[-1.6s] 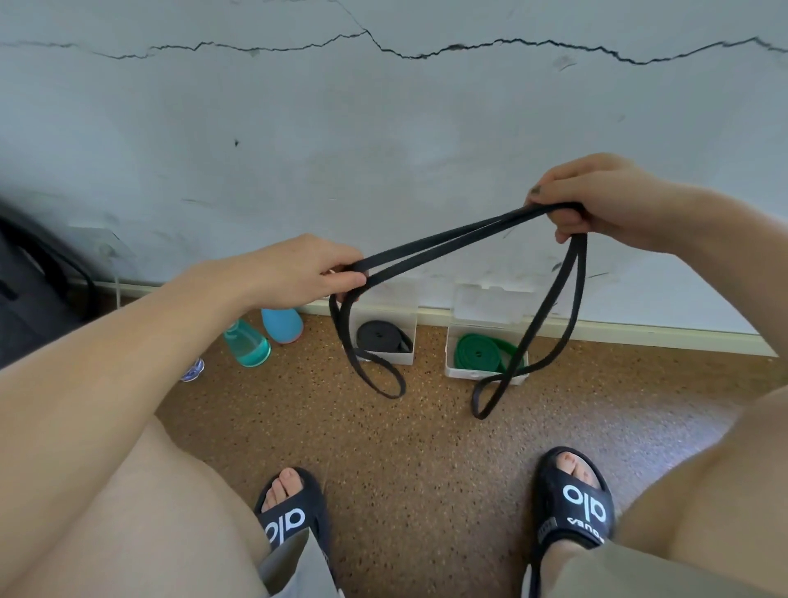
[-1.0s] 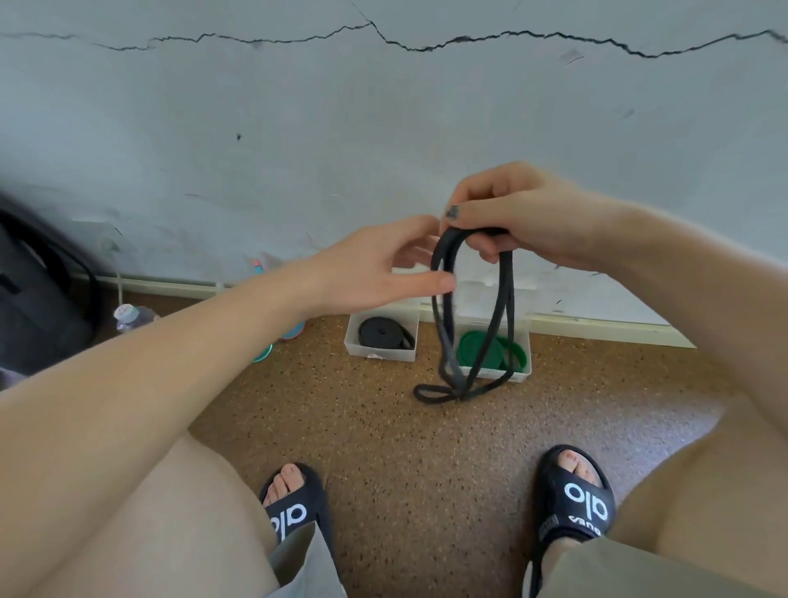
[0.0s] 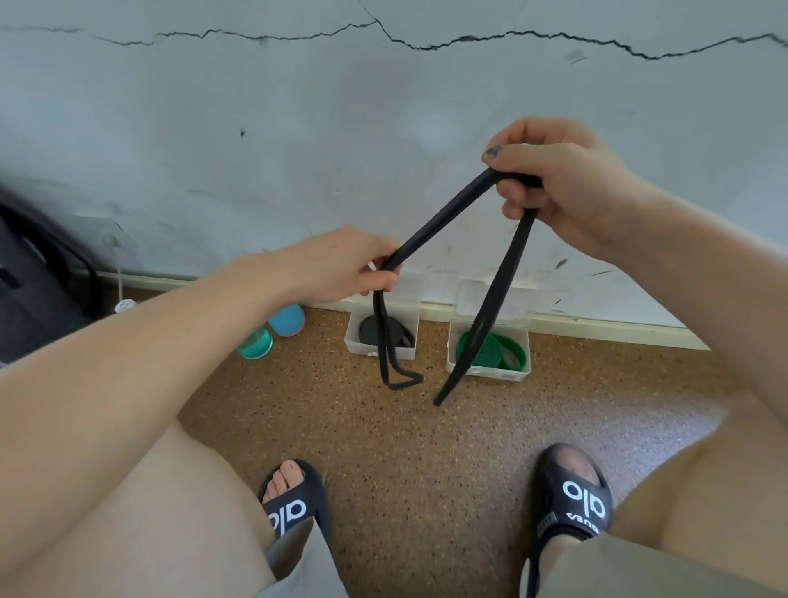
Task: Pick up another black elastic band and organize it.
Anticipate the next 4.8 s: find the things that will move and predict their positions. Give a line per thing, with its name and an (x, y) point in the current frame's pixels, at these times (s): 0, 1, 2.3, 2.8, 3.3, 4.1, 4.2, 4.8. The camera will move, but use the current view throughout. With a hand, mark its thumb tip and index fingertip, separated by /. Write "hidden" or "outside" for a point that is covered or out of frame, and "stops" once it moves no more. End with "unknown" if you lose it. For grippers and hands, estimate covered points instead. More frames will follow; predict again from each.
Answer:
black elastic band: (456, 207) (437, 333) (503, 286) (521, 264) (536, 286) (429, 361) (444, 369) (471, 359)
left hand: (397, 281)/(390, 282) (425, 299)/(415, 305) (391, 272)/(383, 289) (361, 281)/(362, 288) (352, 278)/(344, 293) (403, 271)/(395, 283) (407, 274)/(394, 285) (359, 276)/(369, 269)
right hand: (487, 162)/(492, 163) (422, 258)/(397, 279) (474, 204)/(457, 209) (501, 174)/(491, 179) (507, 204)/(503, 213) (409, 255)/(416, 281) (405, 260)/(420, 280) (425, 252)/(432, 273)

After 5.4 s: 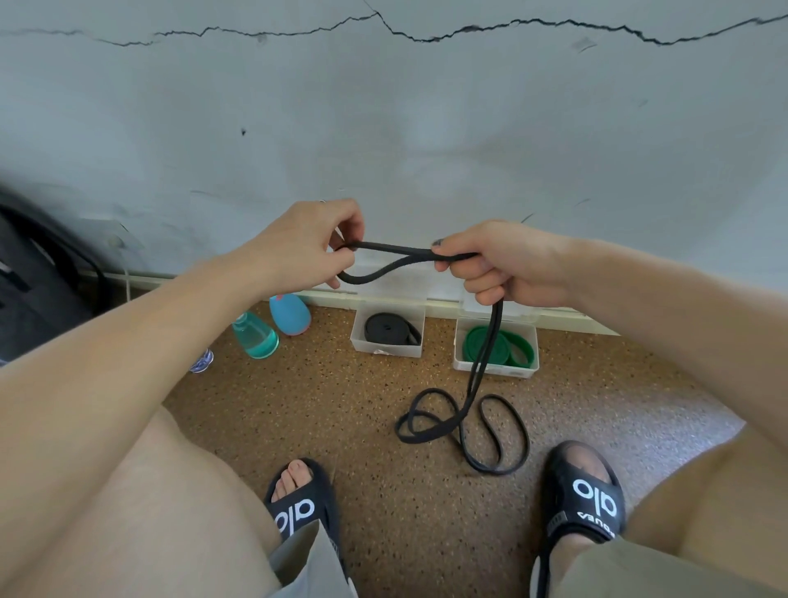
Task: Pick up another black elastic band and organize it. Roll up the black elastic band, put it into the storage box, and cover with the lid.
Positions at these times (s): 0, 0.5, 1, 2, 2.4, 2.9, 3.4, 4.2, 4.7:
black elastic band: (483, 358) (495, 361) (406, 362) (439, 345) stops
left hand: (348, 249)/(357, 242) (364, 245)/(356, 249) (419, 236)/(416, 227) (436, 239)/(436, 226) (431, 232)/(434, 229) (432, 208)/(428, 207) (429, 219)/(429, 211) (435, 223)/(423, 222) (435, 230)/(418, 227)
right hand: (436, 249)/(444, 269) (440, 272)/(443, 294) (433, 223)/(429, 227) (441, 221)/(449, 211) (443, 219)/(454, 211) (439, 207)/(432, 211) (422, 213)/(421, 222) (428, 218)/(444, 213) (419, 226)/(443, 227)

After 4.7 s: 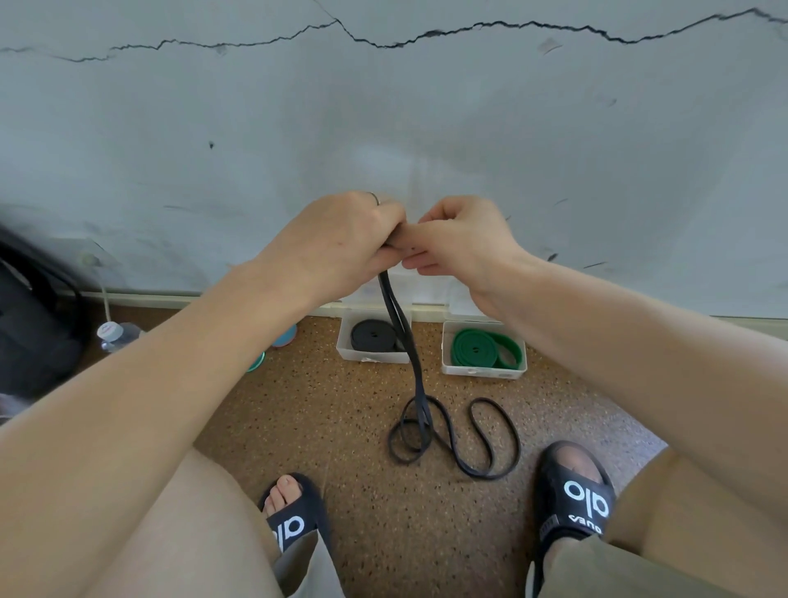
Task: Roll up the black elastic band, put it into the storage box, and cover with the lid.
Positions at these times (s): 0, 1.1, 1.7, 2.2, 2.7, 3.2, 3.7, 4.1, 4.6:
black elastic band: (414, 358) (413, 354) (404, 356) (397, 358) (367, 342) (375, 305) (366, 300) (393, 222) (400, 209)
left hand: (406, 242)/(388, 238) (406, 222)/(398, 215) (405, 232)/(394, 229) (404, 234)/(384, 235) (400, 222)/(395, 221) (398, 229)/(391, 226) (396, 229)/(391, 226) (397, 232)/(395, 225) (398, 219)/(399, 220)
right hand: (389, 238)/(414, 237) (392, 214)/(387, 233) (382, 226)/(409, 226) (376, 228)/(389, 235) (395, 215)/(383, 226) (397, 220)/(381, 224) (401, 214)/(386, 227) (404, 211)/(390, 225) (406, 191)/(354, 241)

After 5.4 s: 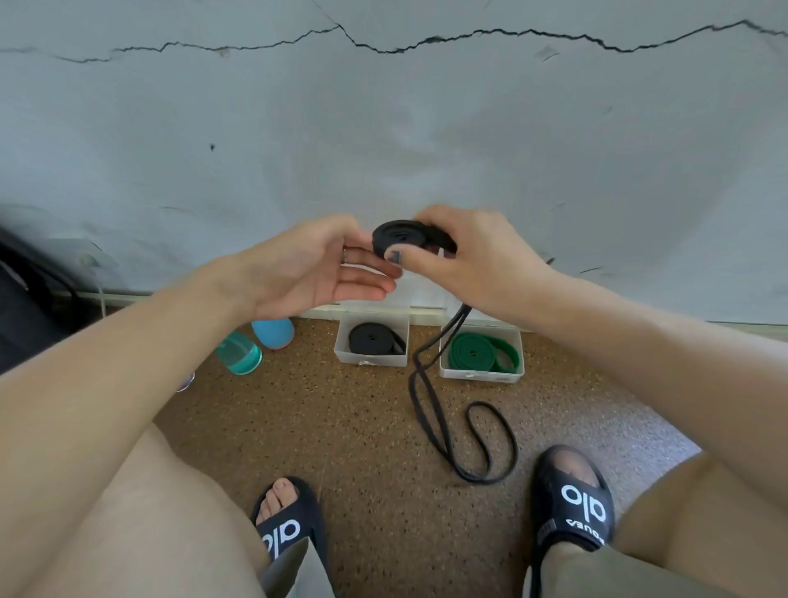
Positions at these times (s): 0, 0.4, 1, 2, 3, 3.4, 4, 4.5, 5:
black elastic band: (403, 238) (379, 252) (376, 254) (392, 261) (378, 244) (370, 237) (387, 268) (388, 231) (385, 233)
left hand: (385, 244)/(404, 259) (391, 235)/(392, 249) (383, 238)/(385, 244) (396, 238)/(398, 260) (378, 222)/(387, 240) (374, 209)/(378, 234) (397, 227)/(398, 249) (374, 213)/(379, 224) (373, 214)/(377, 231)
right hand: (392, 248)/(414, 252) (393, 266)/(405, 242) (429, 258)/(417, 232) (408, 260)/(390, 240) (397, 251)/(389, 224) (413, 225)/(408, 195) (401, 261)/(392, 247) (408, 233)/(403, 196) (405, 240)/(406, 197)

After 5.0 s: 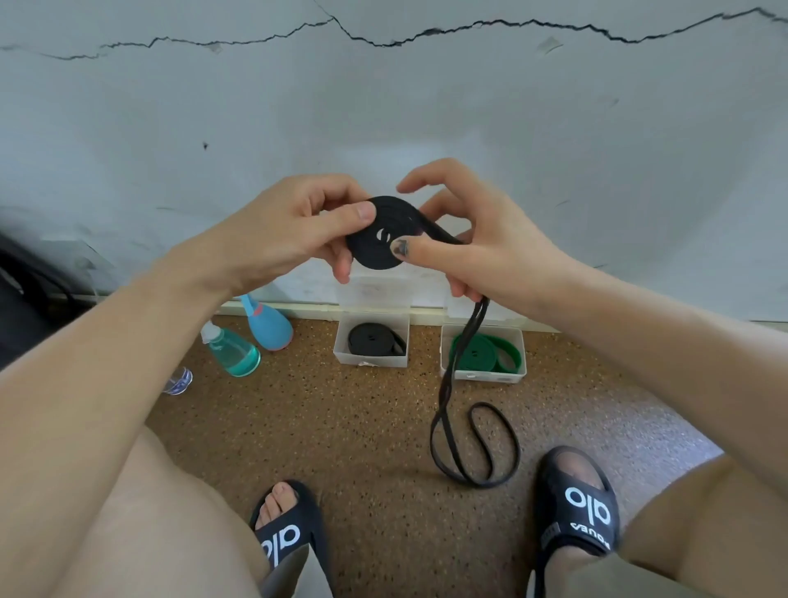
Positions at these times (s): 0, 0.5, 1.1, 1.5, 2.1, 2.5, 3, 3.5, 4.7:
black elastic band: (383, 234) (379, 234) (387, 250) (389, 264) (375, 270) (383, 246) (378, 263) (387, 273) (372, 247)
left hand: (370, 215)/(375, 232) (371, 213)/(371, 227) (380, 225)/(381, 237) (382, 241)/(386, 255) (390, 240)/(399, 247) (367, 221)/(372, 233) (376, 233)/(374, 247) (386, 237)/(388, 251) (375, 202)/(375, 232)
right hand: (404, 241)/(404, 196) (408, 238)/(403, 198) (417, 230)/(404, 213) (413, 249)/(391, 230) (406, 260)/(383, 235) (412, 247)/(402, 200) (416, 255)/(399, 205) (414, 265)/(401, 240) (407, 254)/(414, 216)

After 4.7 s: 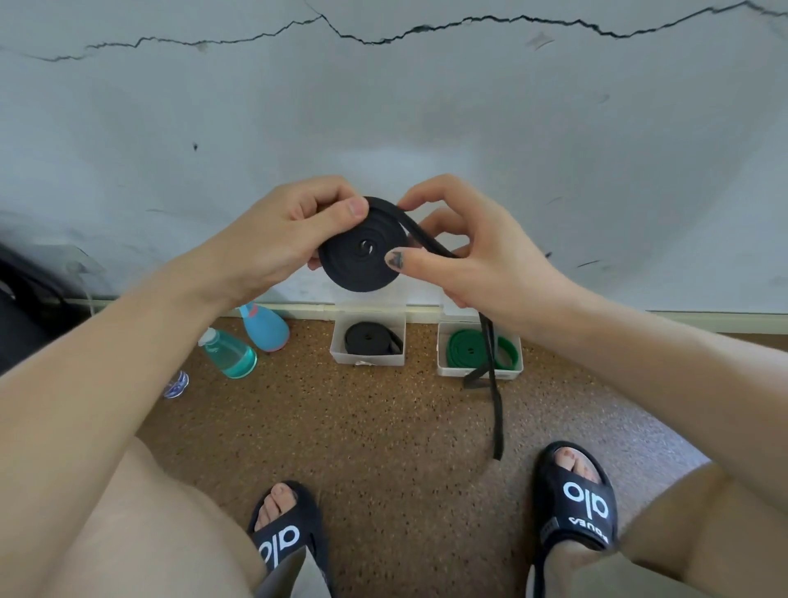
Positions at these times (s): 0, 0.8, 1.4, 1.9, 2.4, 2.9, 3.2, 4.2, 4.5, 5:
black elastic band: (364, 247) (364, 276) (369, 298) (371, 253) (372, 287) (364, 277) (363, 264) (371, 293) (354, 265) (369, 298)
left hand: (367, 202)/(367, 232) (386, 229)/(382, 257) (401, 244)/(390, 276) (377, 202)/(382, 227) (391, 230)/(392, 262) (382, 229)/(379, 256) (376, 213)/(371, 246) (400, 239)/(401, 272) (375, 213)/(374, 240) (402, 243)/(401, 275)
right hand: (400, 253)/(406, 216) (407, 253)/(393, 233) (391, 276)/(395, 257) (402, 254)/(414, 224) (402, 266)/(394, 247) (415, 246)/(403, 235) (406, 259)/(393, 229) (399, 256)/(400, 251) (425, 224)/(420, 229) (400, 265)/(394, 253)

